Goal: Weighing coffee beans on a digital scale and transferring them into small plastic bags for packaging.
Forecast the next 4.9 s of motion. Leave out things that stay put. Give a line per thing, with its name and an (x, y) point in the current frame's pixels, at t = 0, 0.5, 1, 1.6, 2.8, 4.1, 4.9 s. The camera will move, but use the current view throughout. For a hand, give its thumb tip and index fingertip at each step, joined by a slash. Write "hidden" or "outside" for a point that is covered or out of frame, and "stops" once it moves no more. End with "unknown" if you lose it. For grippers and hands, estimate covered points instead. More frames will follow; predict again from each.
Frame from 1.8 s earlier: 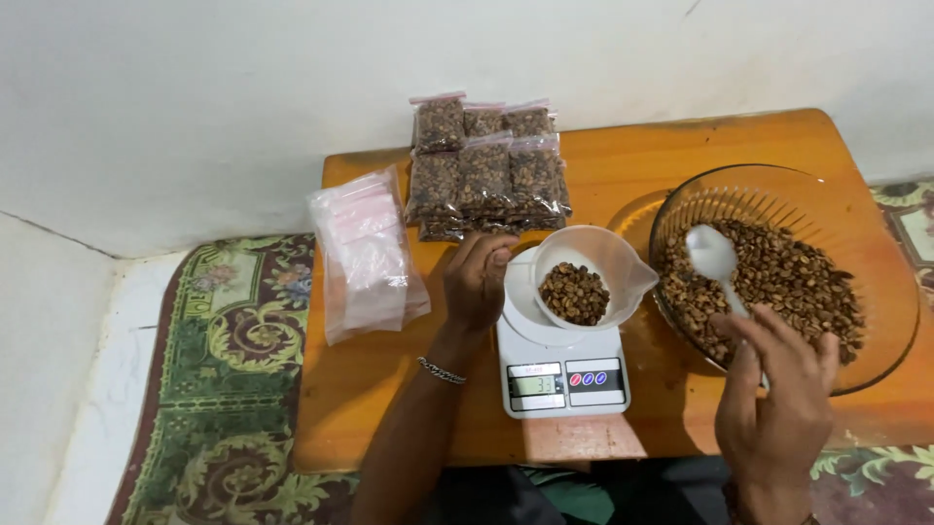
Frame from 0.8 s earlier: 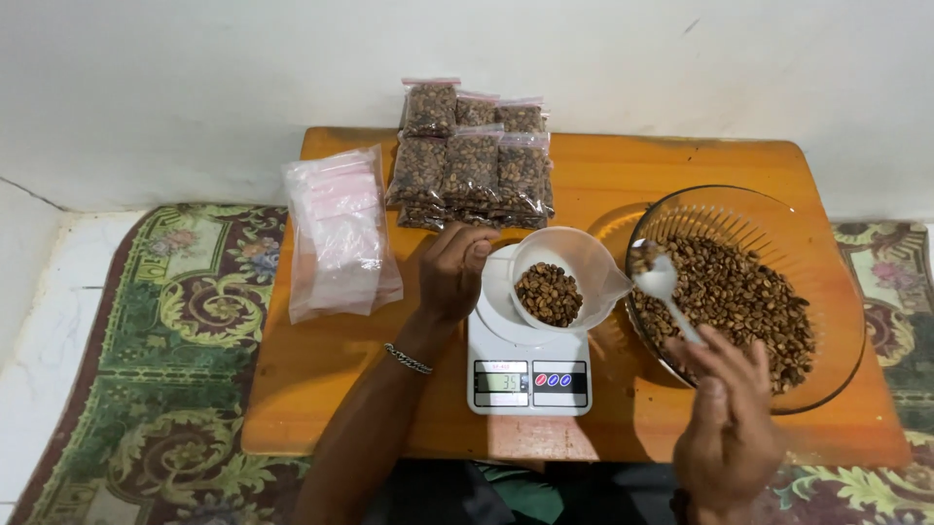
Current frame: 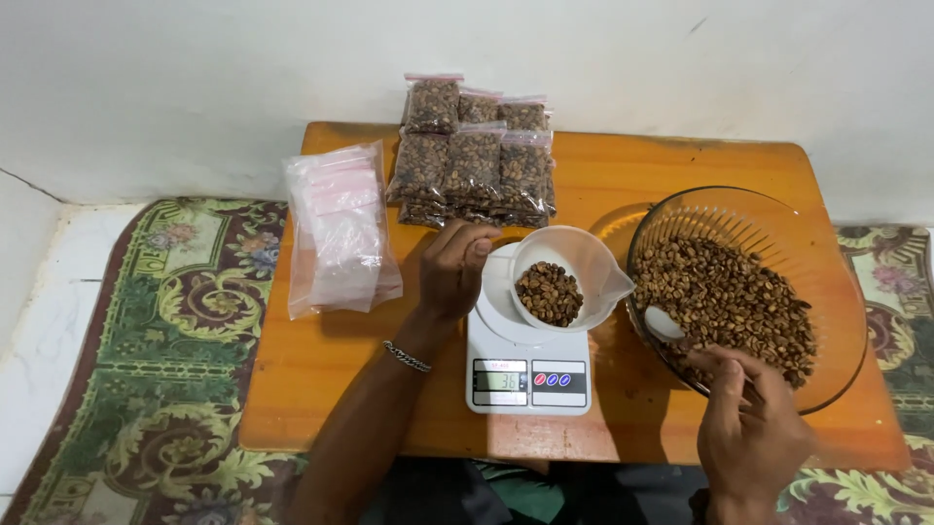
metal spoon: (677, 338) (680, 315) (634, 309) (697, 314) (631, 299) (643, 297) (679, 317)
right hand: (731, 357)/(716, 349) (715, 352)/(710, 331) (672, 387)/(653, 363) (715, 357)/(702, 336) (672, 380)/(663, 339) (684, 386)/(676, 345) (720, 366)/(701, 344)

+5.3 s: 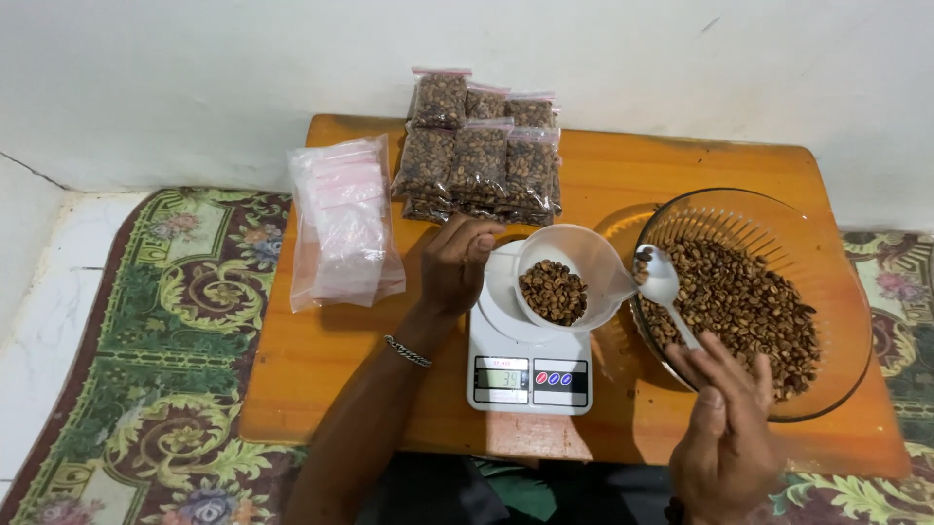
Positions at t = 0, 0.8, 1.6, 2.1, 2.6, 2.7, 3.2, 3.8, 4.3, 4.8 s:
metal spoon: (668, 303) (674, 325) (640, 306) (693, 313) (704, 311) (707, 307) (640, 304) (622, 310) (618, 312) (685, 331)
left hand: (483, 238)/(500, 228) (484, 236)/(502, 228) (483, 236)/(500, 227) (453, 232)/(469, 206) (368, 277)/(373, 270) (374, 308)/(370, 302) (369, 315)/(361, 298) (333, 314)/(345, 312) (358, 310)/(357, 302) (372, 336)/(360, 321)
right hand: (711, 389)/(692, 358) (694, 365)/(675, 346) (680, 386)/(665, 370) (713, 353)/(697, 342) (757, 361)/(735, 346) (762, 371)/(740, 349) (684, 379)/(667, 363) (643, 371)/(630, 367) (649, 370)/(635, 364) (740, 336)/(743, 321)

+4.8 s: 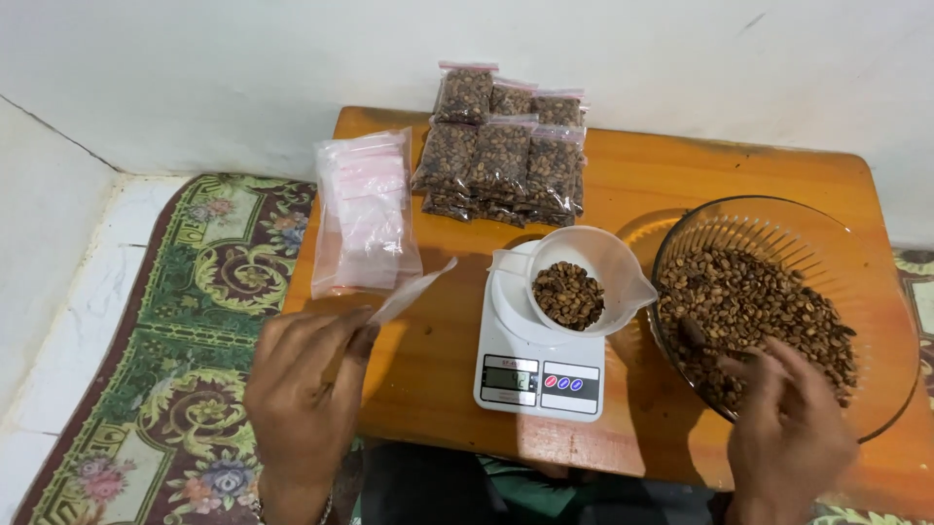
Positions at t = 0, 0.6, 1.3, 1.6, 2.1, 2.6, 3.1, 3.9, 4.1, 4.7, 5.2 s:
metal spoon: (705, 344) (704, 323) (704, 323) (704, 323) (704, 323) (704, 323) hidden hidden hidden hidden hidden
translucent plastic measuring cup: (584, 281) (584, 281) (584, 281) (584, 281) (584, 281) (556, 266) (610, 214) (635, 209) (640, 207) (654, 206) (656, 205)
small clear zip bag: (409, 295) (586, 325) (593, 288) (610, 287) (605, 310) (562, 344) (567, 344) (586, 324) stops
left hand: (379, 327)/(368, 312) (568, 316)/(547, 314) (565, 264)/(572, 230) (582, 271)/(571, 266) (574, 282)/(566, 276) (537, 319)/(527, 319) (550, 325)/(526, 323) (573, 294)/(552, 297) (577, 295)/(553, 292) (579, 301)/(564, 296) (576, 296)/(558, 298)
right hand: (765, 354)/(770, 338) (593, 361)/(582, 319) (623, 268)/(640, 283) (625, 276)/(648, 281) (636, 252)/(641, 251) (562, 263)/(578, 217) (681, 210)/(694, 236) (716, 220)/(728, 271) (724, 218)/(748, 293) (738, 220)/(745, 262) (740, 220)/(741, 256)

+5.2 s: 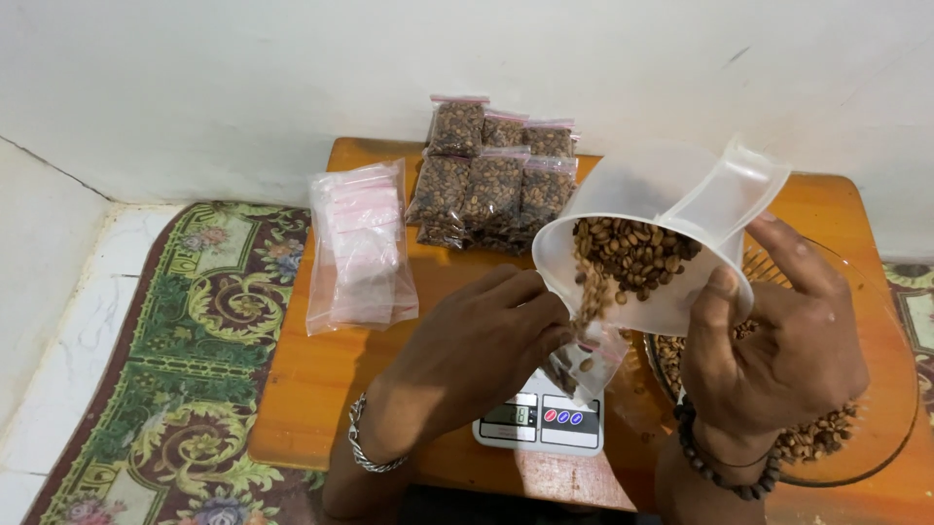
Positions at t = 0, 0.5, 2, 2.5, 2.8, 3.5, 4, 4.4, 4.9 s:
translucent plastic measuring cup: (649, 242) (652, 242) (659, 241) (660, 241) (661, 241) (661, 237) (721, 229) (597, 269) (570, 309)
small clear zip bag: (587, 359) (584, 353) (587, 344) (585, 344) (586, 344) (585, 335) (576, 311) (513, 279) (539, 283)
left hand: (573, 334)/(556, 334) (573, 333)/(558, 330) (575, 328)/(560, 324) (569, 332)/(567, 322) (578, 332)/(576, 315) (572, 320)/(562, 316) (564, 314)/(560, 305) (501, 302)/(494, 301) (518, 290)/(518, 284)
right hand: (733, 263)/(736, 296) (740, 267)/(743, 300) (739, 288)/(762, 320) (738, 291)/(763, 316) (741, 296)/(763, 326) (745, 311)/(751, 336) (772, 312)/(780, 295) (650, 258)/(669, 266) (596, 283)/(608, 268)

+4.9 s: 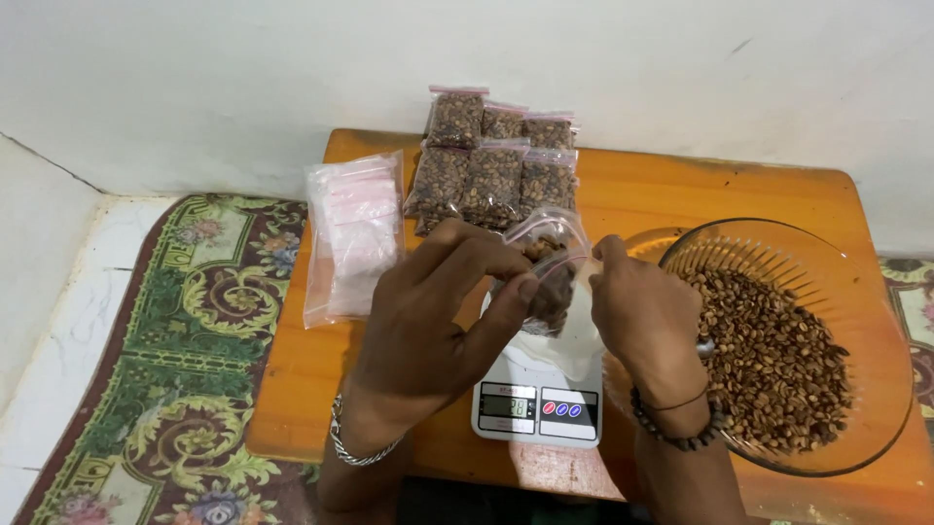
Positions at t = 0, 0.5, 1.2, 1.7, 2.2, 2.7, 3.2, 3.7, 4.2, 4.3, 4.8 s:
translucent plastic measuring cup: (572, 302) (600, 329) stops
small clear zip bag: (546, 274) (569, 277) (634, 287) (664, 281) (643, 287) (610, 281) (596, 301) (587, 309) (580, 307) (578, 308) (586, 306)
left hand: (525, 281)/(525, 275) (557, 287)/(547, 285) (582, 344)/(605, 252) (560, 299)/(558, 317) (600, 347)/(602, 248) (609, 338)/(606, 226) (575, 265)/(592, 254) (599, 291)/(601, 276) (598, 291)/(596, 284) stops
right hand: (597, 276)/(610, 262) (600, 286)/(588, 245) (736, 267)/(718, 248) (797, 291)/(766, 269) (748, 283)/(734, 259) (694, 270)/(682, 259) (671, 271)/(660, 268) (631, 295)/(628, 282) (609, 291)/(612, 291) stops

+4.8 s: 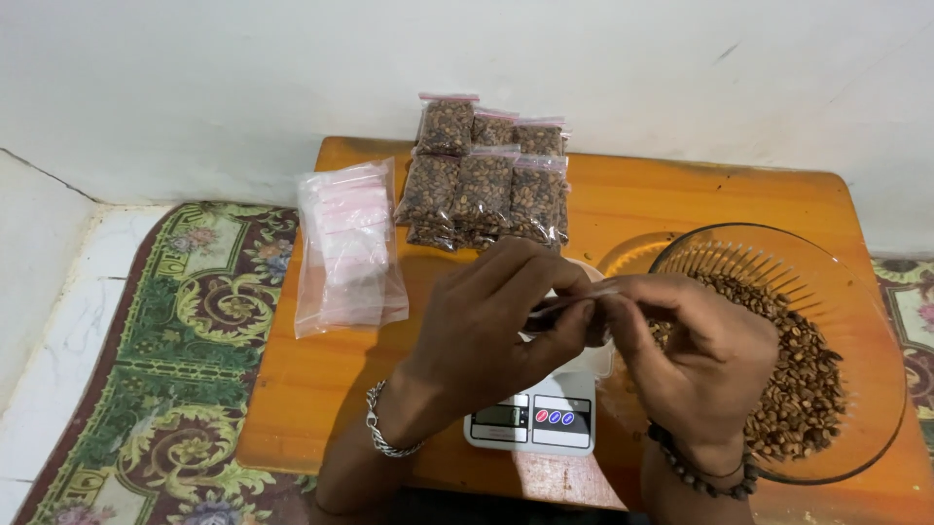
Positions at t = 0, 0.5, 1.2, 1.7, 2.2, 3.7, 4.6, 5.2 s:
small clear zip bag: (572, 312) (587, 314) (570, 314) (571, 314) (614, 309) (578, 321) (563, 326) (561, 331)
left hand: (589, 297)/(579, 291) (576, 292)/(570, 295) (591, 295)/(576, 301) (584, 295)/(571, 297) (575, 290)/(562, 298) (581, 302)/(569, 299) (576, 298)/(570, 301) (566, 294)/(562, 312)
right hand: (601, 298)/(604, 292) (632, 294)/(631, 284) (601, 299)/(598, 296) (609, 300)/(605, 293) (682, 279)/(671, 266) (618, 302)/(621, 295) (602, 312)/(600, 300) (614, 315)/(606, 297)

